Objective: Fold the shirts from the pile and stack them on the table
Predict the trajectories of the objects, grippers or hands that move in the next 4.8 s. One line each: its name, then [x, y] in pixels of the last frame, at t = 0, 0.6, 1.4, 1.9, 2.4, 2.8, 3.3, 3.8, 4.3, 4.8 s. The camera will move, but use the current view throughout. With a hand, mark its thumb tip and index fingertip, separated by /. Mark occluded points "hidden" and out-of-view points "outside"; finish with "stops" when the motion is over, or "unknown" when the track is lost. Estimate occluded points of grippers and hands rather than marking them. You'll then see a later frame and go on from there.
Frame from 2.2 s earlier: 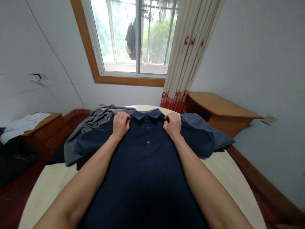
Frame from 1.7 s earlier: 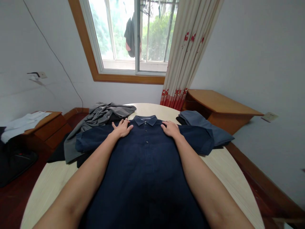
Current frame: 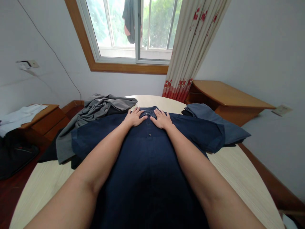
left hand: [147, 116]/[143, 111] [145, 131]/[142, 123] [116, 130]/[111, 121] [143, 147]/[139, 135] [136, 131]/[130, 123] [137, 124]/[130, 116] [143, 127]/[139, 120] [138, 147]/[134, 136] [123, 150]/[118, 138] [125, 161]/[120, 147]
right hand: [150, 117]/[154, 111] [151, 128]/[154, 121] [182, 132]/[187, 125] [153, 142]/[157, 132] [160, 132]/[165, 124] unknown

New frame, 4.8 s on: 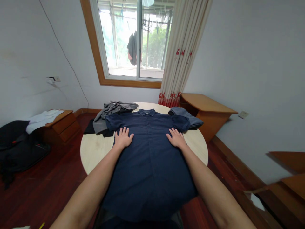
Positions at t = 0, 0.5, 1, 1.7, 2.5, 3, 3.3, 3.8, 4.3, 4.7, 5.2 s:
left hand: [133, 134]/[129, 129] [115, 117]/[111, 116] [119, 112]/[116, 111] [131, 123]/[128, 119] [132, 119]/[128, 115] [135, 124]/[133, 122] [134, 128]/[132, 123] [132, 124]/[133, 120] [134, 127]/[133, 125] [134, 127]/[133, 125] [134, 122]/[133, 122]
right hand: [167, 134]/[170, 129] [158, 125]/[160, 125] [158, 129]/[158, 128] [158, 129]/[158, 128] [158, 129]/[157, 128] [158, 130]/[157, 128] [163, 126]/[162, 125] [184, 125]/[192, 124] [177, 122]/[180, 115] [163, 127]/[163, 123] [163, 124]/[165, 121]

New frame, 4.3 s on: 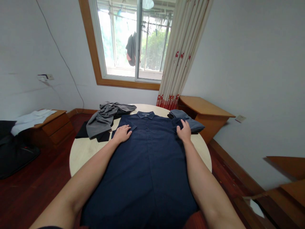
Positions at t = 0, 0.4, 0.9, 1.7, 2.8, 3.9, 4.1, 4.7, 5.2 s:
left hand: [131, 131]/[131, 128] [132, 131]/[131, 128] [131, 125]/[131, 125] [137, 121]/[135, 118] [129, 133]/[125, 128] [128, 132]/[125, 127] [123, 133]/[119, 128] unknown
right hand: [178, 126]/[180, 119] [163, 131]/[163, 127] [162, 127]/[165, 124] [153, 122]/[156, 119] [151, 136]/[153, 130] [152, 136]/[153, 130] [154, 137]/[155, 133] stops

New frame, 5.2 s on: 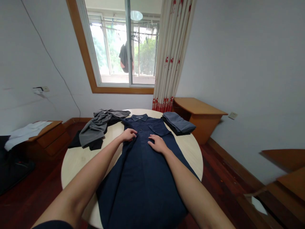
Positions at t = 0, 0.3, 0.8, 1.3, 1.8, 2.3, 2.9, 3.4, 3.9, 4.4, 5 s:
navy button-up shirt: [145, 160] [145, 160] [144, 158] [145, 160] [145, 159] [146, 153] [146, 153] [146, 153] [148, 153] [151, 153] [147, 153]
left hand: [135, 135]/[137, 133] [129, 136]/[131, 136] [122, 123]/[123, 118] [132, 117]/[133, 115] [136, 121]/[134, 118] [135, 117]/[133, 115] [135, 130]/[134, 126] [135, 151]/[135, 146] [129, 181]/[127, 173] [139, 156]/[139, 157] [139, 204]/[146, 179]
right hand: [148, 142]/[148, 138] [148, 142]/[147, 138] [134, 135]/[133, 133] [137, 136]/[135, 134] [137, 137]/[136, 136] [137, 131]/[135, 130] [137, 134]/[135, 132] [138, 145]/[136, 142] [140, 148]/[138, 145] [141, 146]/[138, 144] [142, 145]/[141, 140]

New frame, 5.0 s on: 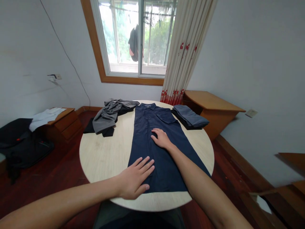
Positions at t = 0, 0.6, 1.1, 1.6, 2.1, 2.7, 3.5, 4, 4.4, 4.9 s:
navy button-up shirt: [158, 144] [158, 144] [158, 144] [158, 144] [158, 144] [158, 144] [158, 144] [156, 144] [153, 143] [152, 144]
left hand: [150, 188]/[156, 168] [148, 126]/[146, 121] [148, 126]/[147, 120] [145, 112]/[142, 109] [143, 114]/[142, 111] [145, 142]/[146, 131] [152, 158]/[158, 149] [152, 158]/[158, 149] [156, 152]/[164, 149] [164, 162]/[167, 159]

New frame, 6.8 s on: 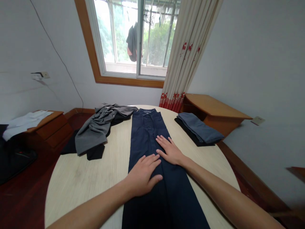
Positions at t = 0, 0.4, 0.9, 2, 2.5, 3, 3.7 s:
navy button-up shirt: [153, 158] [153, 158] [154, 161] [151, 149] [152, 153] [152, 155] [152, 155]
left hand: [161, 178]/[162, 162] [143, 172]/[148, 161] [129, 182]/[142, 171] [133, 151]/[129, 144] [132, 175]/[129, 173] [141, 176]/[139, 174] [146, 181]/[147, 160]
right hand: [156, 151]/[155, 139] [170, 223]/[159, 187] [181, 166]/[170, 158] [171, 154]/[175, 152] [177, 174]/[180, 173] [171, 168]/[171, 162] [159, 168]/[160, 153]

